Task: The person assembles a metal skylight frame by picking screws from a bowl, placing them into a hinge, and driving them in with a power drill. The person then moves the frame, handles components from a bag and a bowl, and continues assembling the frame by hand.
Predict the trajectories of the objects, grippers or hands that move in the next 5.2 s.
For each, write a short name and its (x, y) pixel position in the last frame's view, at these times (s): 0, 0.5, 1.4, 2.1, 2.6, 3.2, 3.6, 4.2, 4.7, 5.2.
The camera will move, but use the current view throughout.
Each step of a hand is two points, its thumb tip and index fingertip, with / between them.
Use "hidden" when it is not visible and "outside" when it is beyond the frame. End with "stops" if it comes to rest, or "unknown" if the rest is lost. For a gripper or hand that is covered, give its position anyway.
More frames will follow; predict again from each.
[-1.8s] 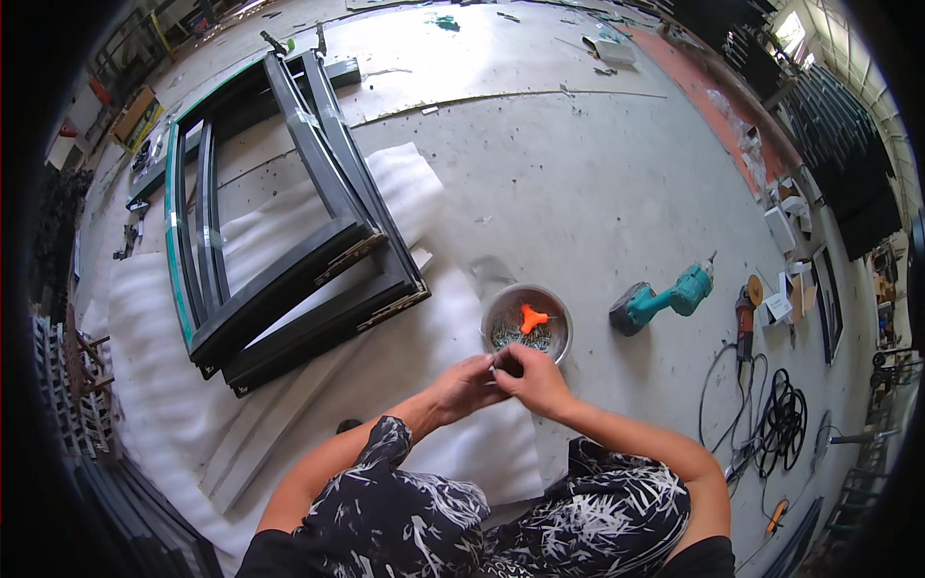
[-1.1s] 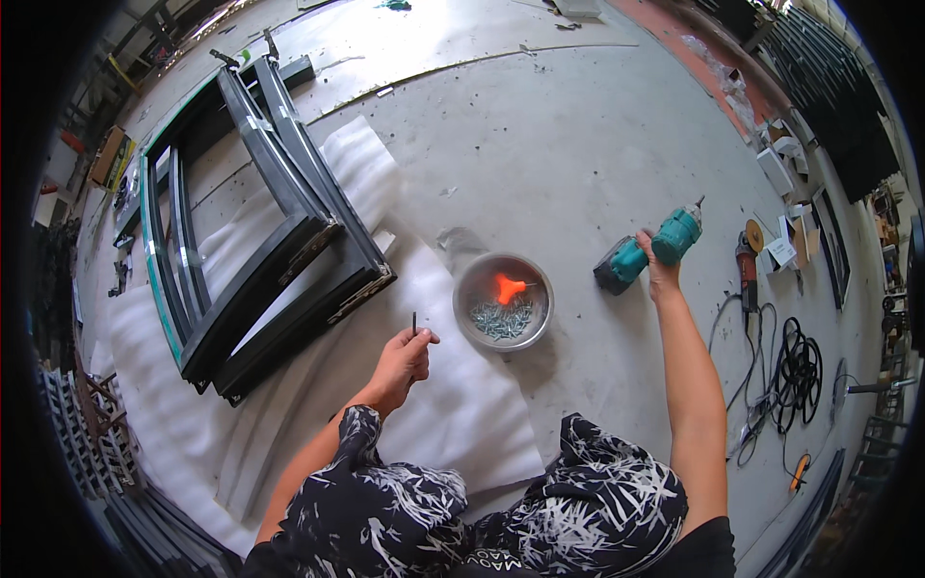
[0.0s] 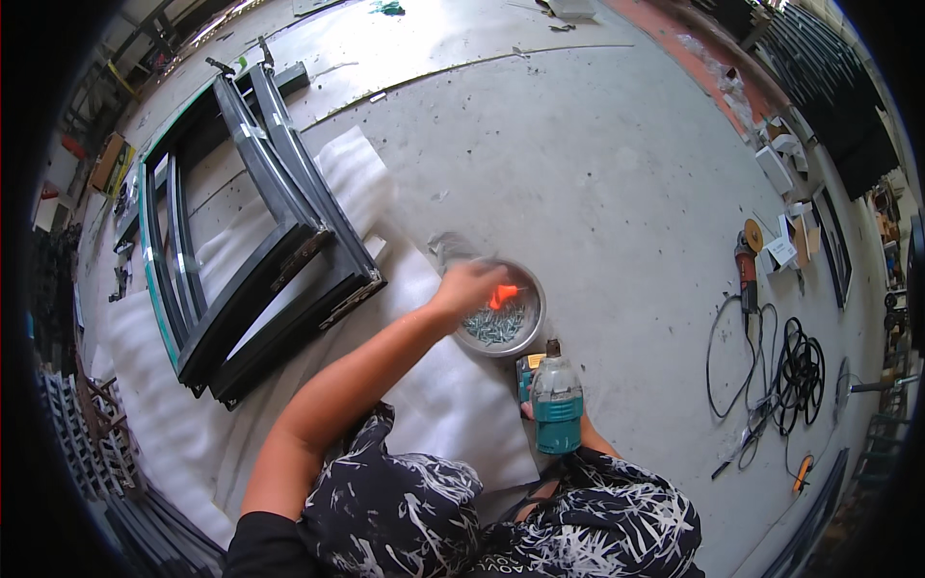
teal cordless drill: (552, 400) (547, 403) (546, 406) (584, 398) (584, 400) (582, 390) (581, 396) (392, 545) (104, 425) hidden
long screwdriver bit: (540, 297) (536, 286) (533, 333) (564, 337) (585, 339) (620, 370) (613, 355) (461, 413) (116, 288) hidden
left hand: (506, 267)/(501, 279) (546, 272)/(566, 290) (532, 288)/(550, 303) (328, 391)/(326, 386) (324, 431)/(323, 432) (323, 457)/(326, 461) (321, 461)/(342, 468) unknown
right hand: (538, 397)/(529, 392) (532, 396)/(528, 400) (528, 402)/(526, 391) (580, 386)/(588, 347) (597, 434)/(615, 370) (621, 431)/(636, 392) (609, 430)/(636, 379) outside/(513, 503) (92, 477)/(81, 378) (83, 391)/(95, 343)

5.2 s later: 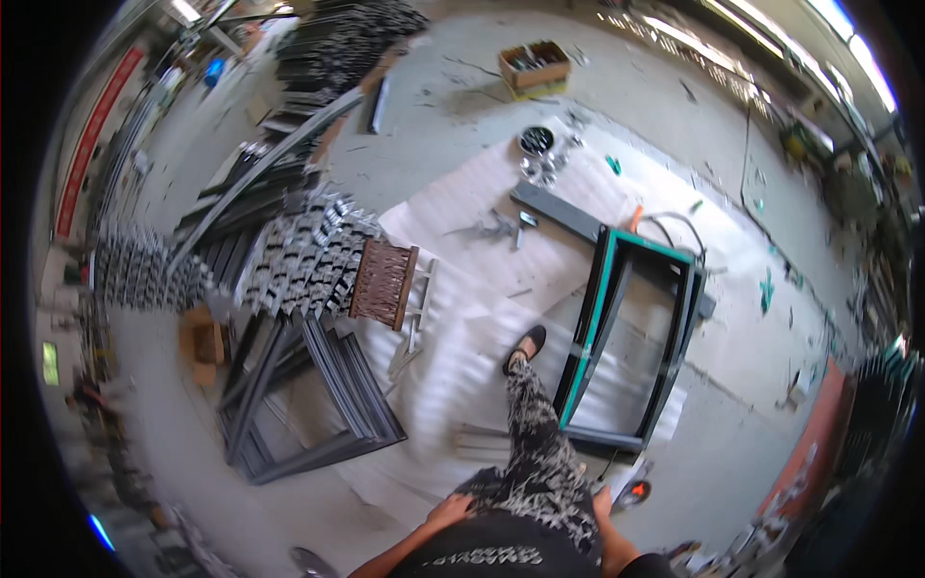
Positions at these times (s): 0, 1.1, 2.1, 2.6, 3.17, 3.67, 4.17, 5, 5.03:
teal cordless drill: hidden (435, 397) (467, 382) (490, 395) stops
long screwdriver bit: hidden hidden (478, 412) (509, 419) (507, 423) (507, 423) (507, 423) hidden hidden
left hand: (475, 508)/(472, 498) (458, 228)/(446, 219) (460, 206)/(455, 185) (478, 218)/(470, 191) (473, 235)/(457, 206) (479, 234)/(454, 210) (497, 213)/(480, 188) (558, 223)/(555, 205) (557, 230)/(555, 211)
right hand: (578, 488)/(600, 484) (423, 381)/(426, 407) (456, 373)/(449, 391) (477, 392)/(480, 413) (467, 360)/(469, 369) (446, 314)/(442, 320) (486, 272)/(475, 278) (486, 313)/(478, 313) (482, 316)/(473, 316)

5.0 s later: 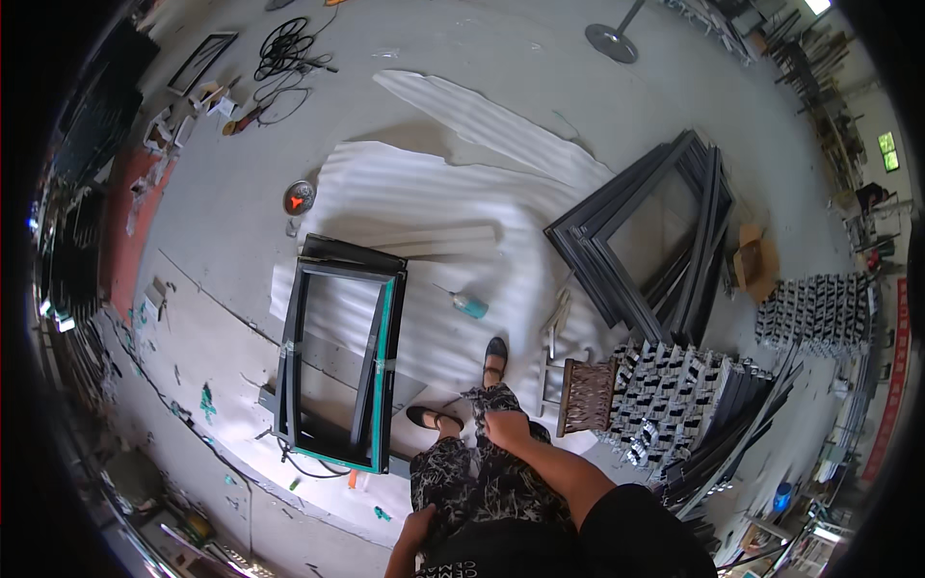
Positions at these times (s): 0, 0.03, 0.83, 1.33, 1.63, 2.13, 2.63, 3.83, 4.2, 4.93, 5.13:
left hand: (434, 510)/(439, 519) (435, 506)/(438, 516) (479, 442)/(464, 450) (427, 385)/(415, 384) (367, 335)/(365, 343) (340, 275)/(348, 291) (286, 128)/(289, 145) (193, 90)/(195, 101) (204, 64)/(206, 69) (213, 60)/(209, 74) (211, 58)/(208, 72)
right hand: (485, 427)/(493, 426) (489, 423)/(497, 423) (556, 405)/(558, 409) (546, 349)/(552, 351) (484, 234)/(494, 238) (378, 175)/(390, 174) (357, 106)/(368, 109) (214, 60)/(217, 57) (207, 63)/(209, 62) (254, 80)/(255, 80) (247, 88)/(250, 86)

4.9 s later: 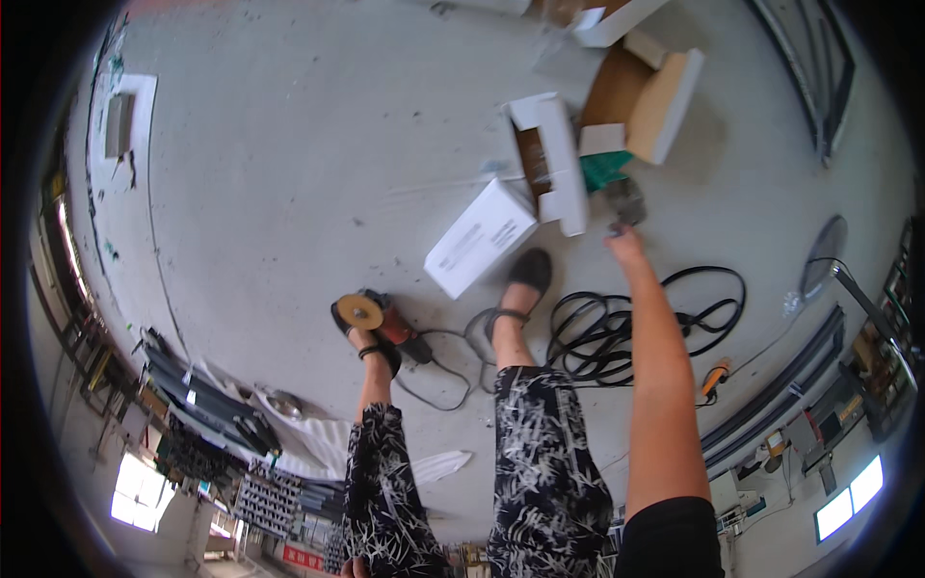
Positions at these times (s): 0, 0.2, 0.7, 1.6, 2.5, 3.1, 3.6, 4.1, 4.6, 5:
small plastic bag of parts: (617, 228) (577, 250) (391, 514) outside outside outside (287, 577) (270, 560) (214, 534) (194, 529)
left hand: (399, 571)/(356, 548) outside/(350, 559) (362, 573)/(333, 552) outside/(401, 577) outside outside (288, 577)/(288, 576) (270, 559)/(271, 558) (215, 534)/(214, 531) (193, 530)/(194, 527)
right hand: (602, 243)/(608, 234) (565, 249)/(574, 252) (388, 510)/(384, 498) outside outside outside outside/(286, 575) (268, 562)/(269, 558) (213, 537)/(214, 534) (194, 530)/(194, 528)

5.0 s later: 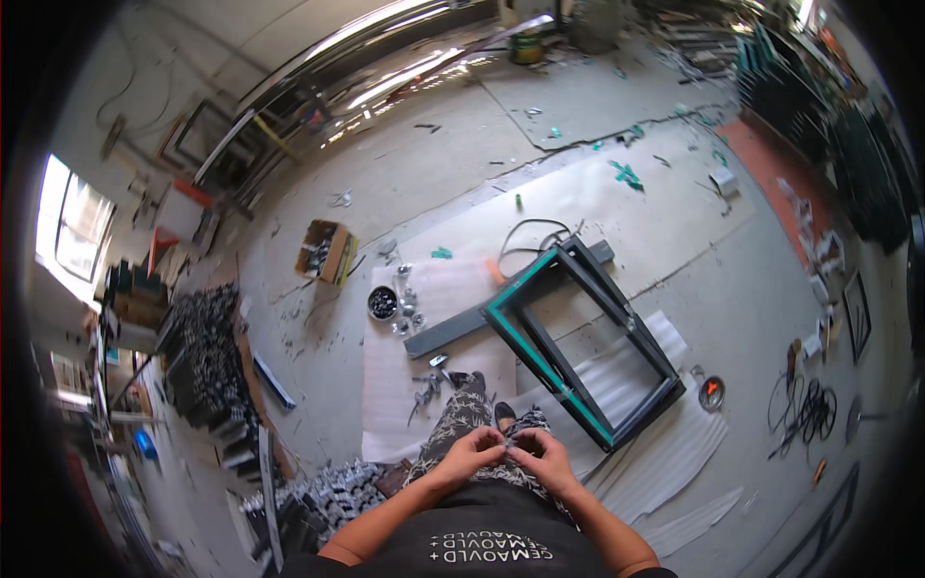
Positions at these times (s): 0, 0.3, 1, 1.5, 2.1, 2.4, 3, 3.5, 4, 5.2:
small plastic bag of parts: (506, 445) (523, 409) (527, 371) (553, 428) (578, 435) (572, 425) hidden hidden hidden hidden
left hand: (502, 445)/(503, 442) (519, 406)/(521, 406) (528, 369)/(528, 369) (552, 424)/(551, 430) (574, 432)/(576, 427) (563, 441)/(575, 433) (519, 440)/(517, 437) (470, 444)/(463, 440) (381, 434)/(377, 446) (493, 389)/(500, 385)
right hand: (514, 446)/(513, 441) (530, 409)/(528, 406) (525, 378)/(526, 382) (547, 434)/(554, 441) (583, 432)/(570, 428) (587, 416)/(569, 418) (577, 463)/(574, 461) (522, 489)/(529, 492) (465, 509)/(452, 509) (544, 440)/(546, 437)

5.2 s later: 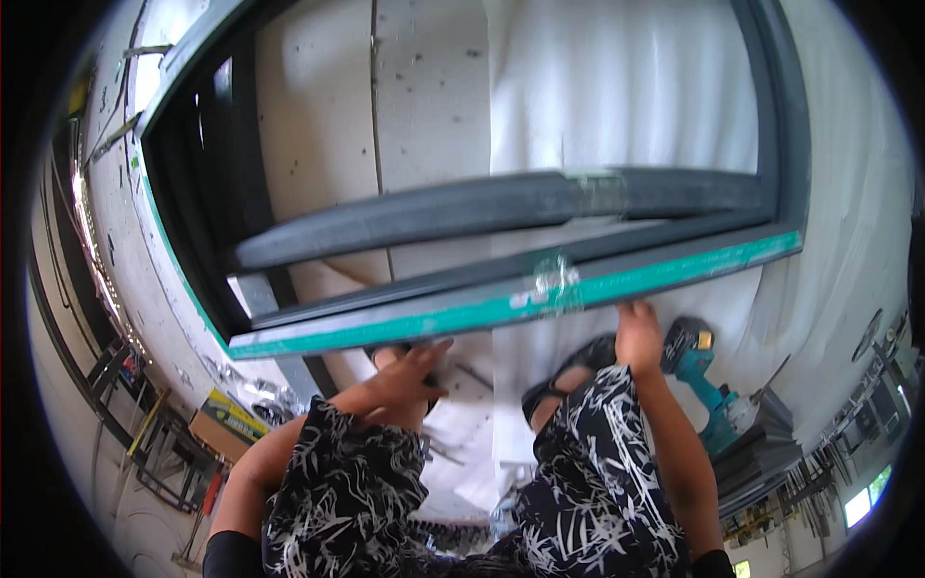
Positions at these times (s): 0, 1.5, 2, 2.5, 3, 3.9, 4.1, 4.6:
black metal frame with green tape: (470, 144) (410, 77) (416, 84) (426, 85) (425, 86) (434, 83) (441, 74) (404, 43)
small dark metal clamp: (113, 137) (113, 137) (113, 137) (127, 112) hidden hidden hidden hidden
left hand: (442, 388)/(448, 352) (276, 310)/(271, 300) (117, 228)/(125, 224) (117, 129)/(115, 125) (151, 138)/(157, 144) (304, 300)/(294, 298) (297, 271)/(297, 285) (228, 213)/(236, 246)
right hand: (626, 323)/(624, 311) (606, 288)/(607, 243) (521, 312)/(487, 256) (431, 318)/(426, 270) (429, 320)/(425, 274) (555, 301)/(546, 249) (629, 275)/(652, 241) (610, 247)/(648, 209)

